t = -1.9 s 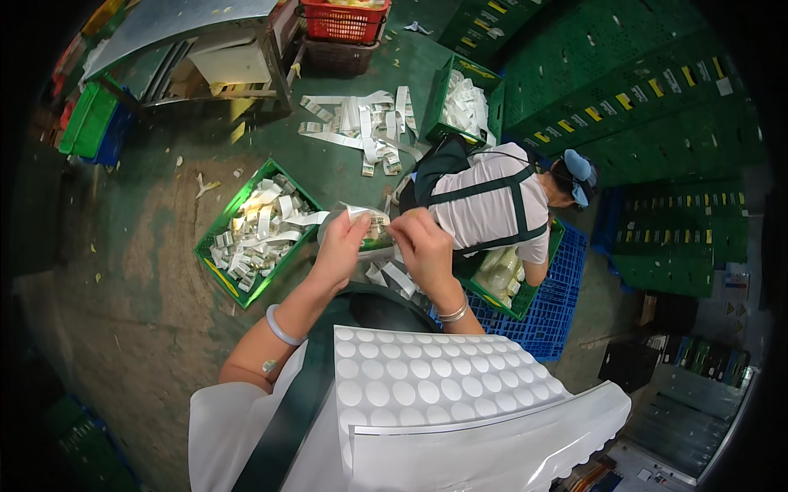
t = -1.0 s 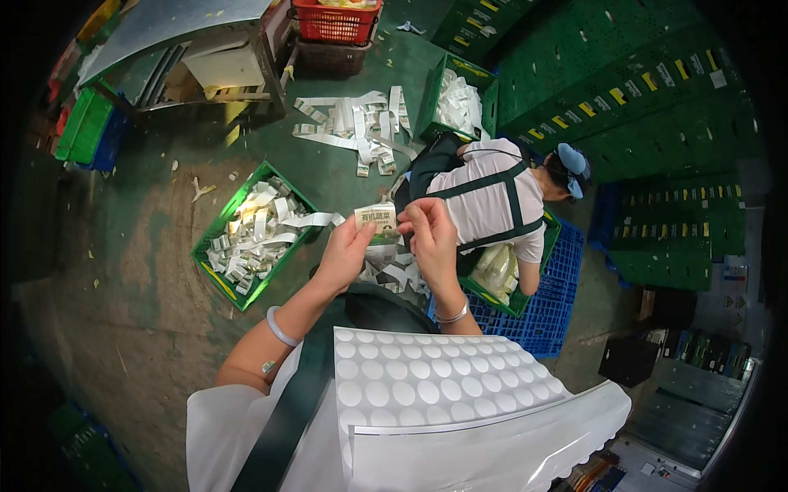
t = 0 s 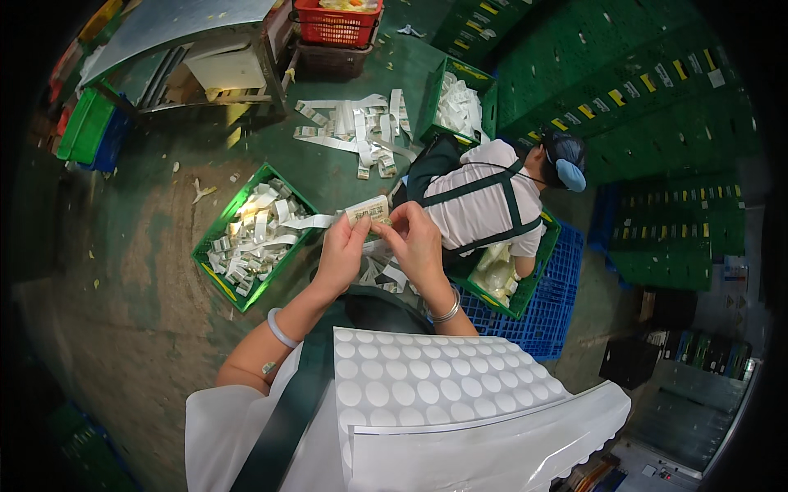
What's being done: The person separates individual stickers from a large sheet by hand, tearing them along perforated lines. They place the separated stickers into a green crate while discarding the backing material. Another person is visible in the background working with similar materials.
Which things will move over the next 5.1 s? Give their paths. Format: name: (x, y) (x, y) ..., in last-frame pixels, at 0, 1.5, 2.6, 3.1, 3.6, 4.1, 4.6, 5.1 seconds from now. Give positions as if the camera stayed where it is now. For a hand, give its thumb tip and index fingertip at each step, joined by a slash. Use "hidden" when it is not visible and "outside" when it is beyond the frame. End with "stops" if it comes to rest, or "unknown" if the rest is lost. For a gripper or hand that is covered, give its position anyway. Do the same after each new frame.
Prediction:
long strip of green and white product labels: (368, 215) (313, 250) (236, 234) (246, 225) (249, 229) (227, 407) (361, 218) (342, 235)
large sheet of round stickers: (456, 400) (456, 400) (375, 248) (375, 257) (373, 263) (454, 386) (452, 400) (452, 400)
small torn strip of round stickers: hidden hidden hidden hidden (445, 222) (606, 236) (406, 218) (446, 248)
left hand: (366, 217)/(376, 212) (281, 478)/(291, 453) (282, 217)/(276, 209) (300, 211)/(297, 212) (304, 221)/(302, 217) (362, 484)/(375, 486) (322, 169)/(387, 161) (382, 256)/(397, 220)
right hand: (379, 224)/(394, 219) outside/(625, 473) (461, 222)/(468, 214) (462, 221)/(449, 201) (454, 233)/(458, 218) (637, 218)/(616, 224) (415, 224)/(419, 227) (432, 221)/(440, 220)

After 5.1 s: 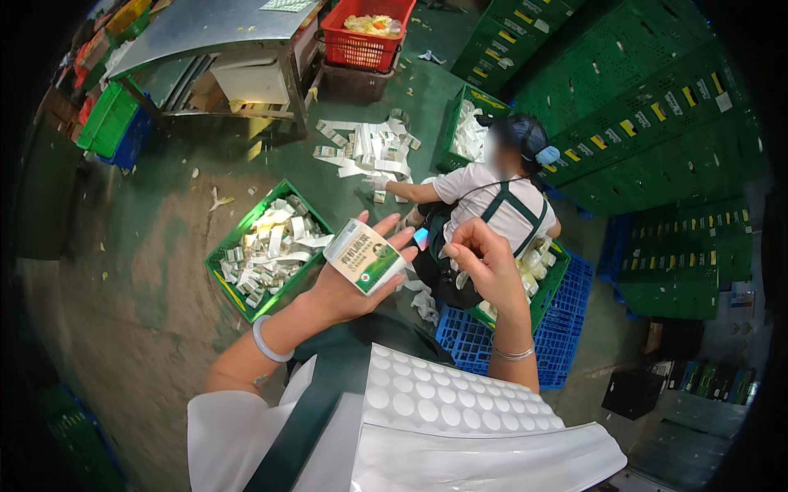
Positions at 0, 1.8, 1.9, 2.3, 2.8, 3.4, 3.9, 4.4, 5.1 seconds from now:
long strip of green and white product labels: (363, 257) (380, 246) (379, 251) (377, 185) (378, 157) (358, 188) (366, 237) (371, 234) (382, 287)
small torn strip of round stickers: (459, 274) (410, 257) (406, 261) (370, 257) (297, 310) hidden hidden hidden hidden
left hand: (400, 278)/(415, 246) (379, 256)/(390, 251) (379, 252)/(388, 248) (383, 184)/(383, 172) (383, 155)/(380, 146) (339, 158)/(366, 153) (364, 234)/(380, 232) (386, 251)/(383, 226) (317, 469)/(325, 466)
right hand: (447, 249)/(455, 248) (418, 219)/(416, 223) (414, 222)/(413, 226) (370, 255)/(372, 248) (305, 310)/(310, 301) (387, 217)/(395, 215) (413, 203)/(408, 197) (392, 243)/(404, 233) (626, 449)/(648, 433)

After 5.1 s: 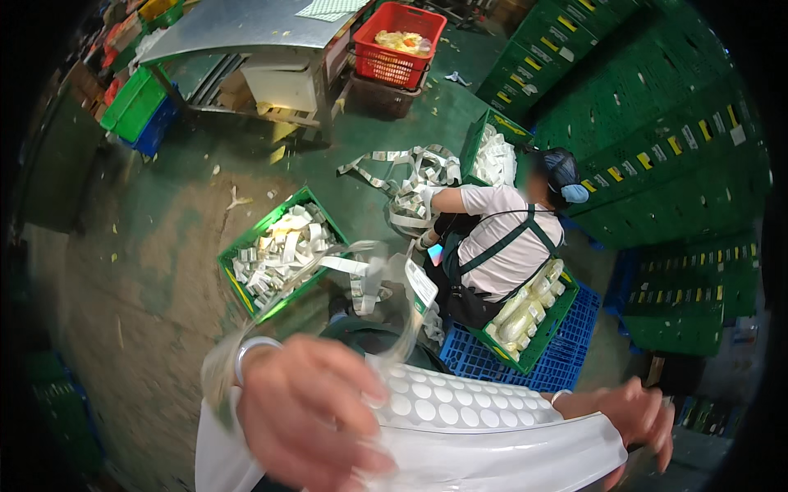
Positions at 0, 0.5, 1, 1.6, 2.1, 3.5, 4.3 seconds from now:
long strip of green and white product labels: (412, 295) (336, 268) (327, 249) (326, 244) (331, 257) (389, 301) (414, 304)
large sheet of round stickers: (474, 430) (457, 308) (431, 283) (417, 295) (416, 309) (461, 443) (461, 443)
left hand: (336, 474)/(345, 471) (394, 262)/(390, 263) (386, 252)/(376, 246) (376, 244)/(370, 237) (384, 282)/(382, 269) (418, 322)/(437, 297) (417, 329)/(440, 307)
right hand: (633, 459)/(655, 442) (541, 322)/(558, 309) (524, 277)/(526, 283) (504, 288)/(502, 273) (508, 305)/(522, 300) (425, 310)/(433, 300) (444, 325)/(450, 322)

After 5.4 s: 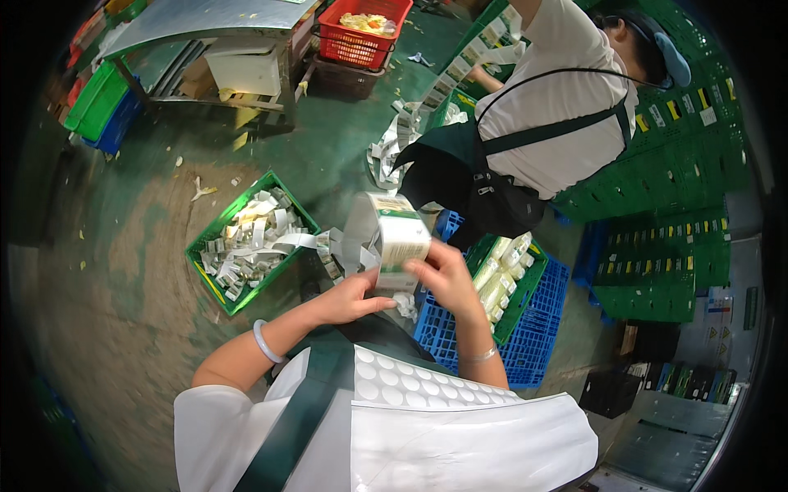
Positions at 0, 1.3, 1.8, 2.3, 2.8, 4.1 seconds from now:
long strip of green and white product labels: (399, 242) (327, 225) (327, 230) (354, 239) (143, 250) (269, 207)
large sheet of round stickers: (456, 418) (456, 418) (456, 418) (456, 418) (406, 393) (355, 280)
left hand: (390, 304)/(397, 282) (334, 239)/(340, 224) (333, 236)/(345, 229) (355, 307)/(369, 298) (187, 413)/(199, 396) (319, 213)/(315, 215)
right hand: (408, 259)/(404, 243) (341, 232)/(351, 235) (351, 215)/(352, 215) (380, 190)/(382, 202) (510, 454)/(539, 443) (377, 240)/(376, 224)

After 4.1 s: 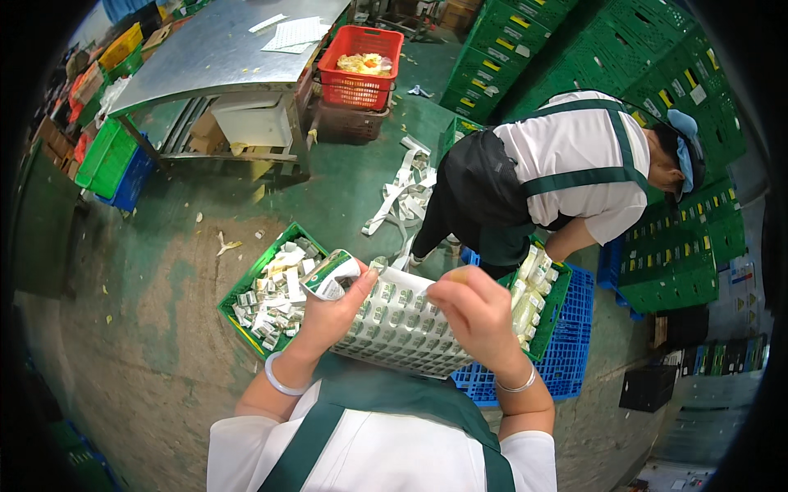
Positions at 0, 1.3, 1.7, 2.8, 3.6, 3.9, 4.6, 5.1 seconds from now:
long strip of green and white product labels: (330, 276) (492, 311) (523, 323) (496, 347) (417, 319) (437, 324) (425, 313) (430, 313)
large sheet of round stickers: (400, 325) (462, 472) stops
small torn strip of round stickers: (416, 285) (517, 319) (528, 329) (514, 375) hidden hidden hidden hidden
left hand: (378, 277)/(375, 280) (488, 263)/(515, 282) (533, 310)/(539, 308) (500, 367)/(513, 332) (433, 348)/(439, 309) (422, 358)/(431, 339) (417, 326)/(427, 326) (433, 320)/(438, 306)
right hand: (436, 298)/(437, 286) (528, 322)/(525, 326) (537, 324)/(547, 324) (506, 362)/(508, 361) (436, 348)/(444, 341) (452, 320)/(455, 321) (443, 316)/(443, 321) (454, 311)/(455, 311)

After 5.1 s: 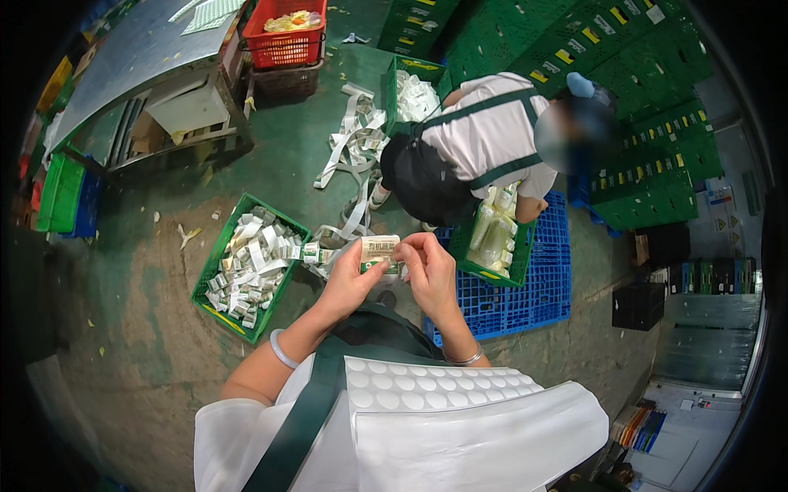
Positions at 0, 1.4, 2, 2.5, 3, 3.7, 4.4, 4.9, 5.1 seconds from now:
long strip of green and white product labels: (379, 253) (420, 251) (293, 278) (303, 199) (293, 196) (292, 193) (280, 195) (229, 365) (219, 412)
large sheet of round stickers: (462, 418) (462, 418) (455, 333) (409, 278) (409, 264) (401, 264) (386, 271) (450, 401) (473, 427)
small torn strip of round stickers: hidden hidden hidden hidden hidden hidden (486, 223) (630, 266) (590, 244)
left hand: (384, 261)/(387, 245) (405, 329)/(417, 328) (392, 296)/(403, 273) (356, 204)/(356, 199) (345, 189)/(341, 192) (333, 183)/(330, 181) (327, 198)/(325, 192) (374, 448)/(377, 406) outside
right hand: (404, 246)/(407, 245) (481, 223)/(478, 218) (585, 349)/(601, 344) (534, 242)/(526, 255) (508, 247)/(515, 251) (510, 248)/(509, 253) (488, 243)/(499, 230) (659, 252)/(637, 252) (608, 231)/(592, 236)

